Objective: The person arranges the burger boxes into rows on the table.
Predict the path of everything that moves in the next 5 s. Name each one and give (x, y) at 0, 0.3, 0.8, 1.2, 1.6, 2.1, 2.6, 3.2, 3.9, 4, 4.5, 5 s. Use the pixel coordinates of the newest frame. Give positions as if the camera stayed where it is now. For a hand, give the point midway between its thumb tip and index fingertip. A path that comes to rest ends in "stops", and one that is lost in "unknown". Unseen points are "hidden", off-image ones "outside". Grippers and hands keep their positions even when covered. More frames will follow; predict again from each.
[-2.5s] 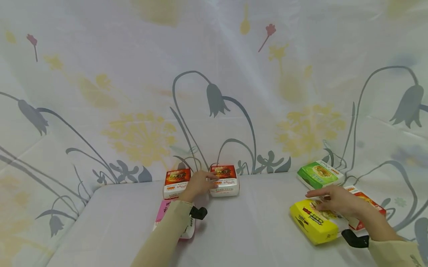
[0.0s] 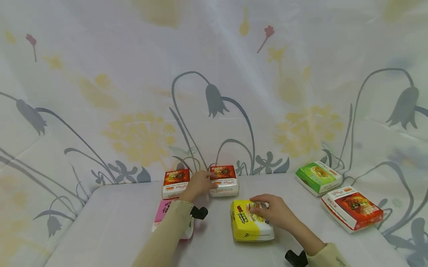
yellow and white burger box: (252, 220) (244, 219) (234, 219) (232, 218) (232, 219) (229, 220) (228, 220) (229, 219) (230, 220) (230, 220) (227, 220) (226, 220)
left hand: (220, 182) (221, 181) (221, 179) (222, 181) (221, 200) (222, 215) (222, 215) (220, 209) (227, 212) (227, 213) (228, 212) (228, 215)
right hand: (251, 204) (243, 204) (233, 203) (231, 203) (231, 203) (233, 202) (238, 206) (244, 212) (244, 207) (242, 207) (234, 209) (239, 204)

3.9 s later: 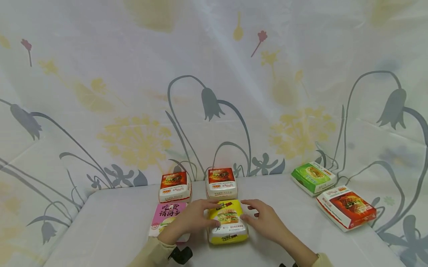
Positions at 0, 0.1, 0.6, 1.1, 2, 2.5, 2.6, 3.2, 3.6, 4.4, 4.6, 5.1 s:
green and white burger box: (314, 178) (314, 178) (314, 178) (314, 178) (314, 178) (312, 179) (311, 178) (302, 180) (289, 183) (273, 185) stops
right hand: (241, 209) (239, 209) (231, 211) (236, 205) (310, 162) (317, 172) (317, 172) (308, 174) (294, 178) (282, 181) stops

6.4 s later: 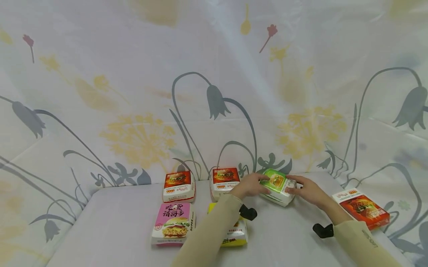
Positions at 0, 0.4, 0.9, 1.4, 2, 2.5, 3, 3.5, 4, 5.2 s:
red and white burger box: (358, 211) (358, 211) (358, 211) (358, 211) (358, 211) (358, 211) (358, 211) (358, 211) (357, 211) (348, 216)
right hand: (286, 181) (286, 184) (288, 190) (286, 190) (284, 186) (282, 184) (300, 178) (332, 179) (353, 190) (346, 199)

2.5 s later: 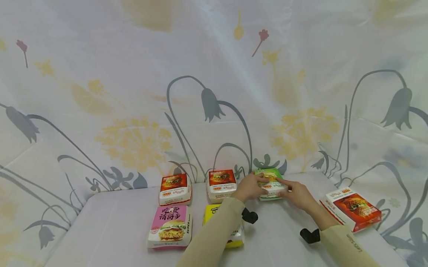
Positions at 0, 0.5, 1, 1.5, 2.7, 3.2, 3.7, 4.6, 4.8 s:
red and white burger box: (351, 209) (351, 209) (351, 209) (350, 209) (342, 214) (330, 218) (315, 222) (292, 223) (290, 223)
right hand: (278, 185) (294, 179) (326, 178) (346, 189) (339, 198) (329, 202) (314, 205) (293, 207) (292, 207)

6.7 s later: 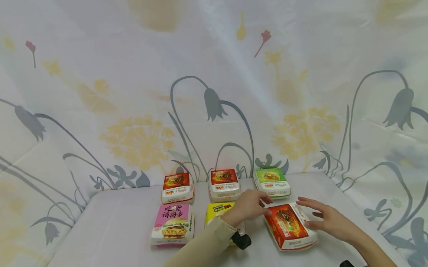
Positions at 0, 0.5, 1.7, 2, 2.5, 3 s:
left hand: (273, 208) (278, 210) (275, 210) (276, 210) (280, 214) (279, 213)

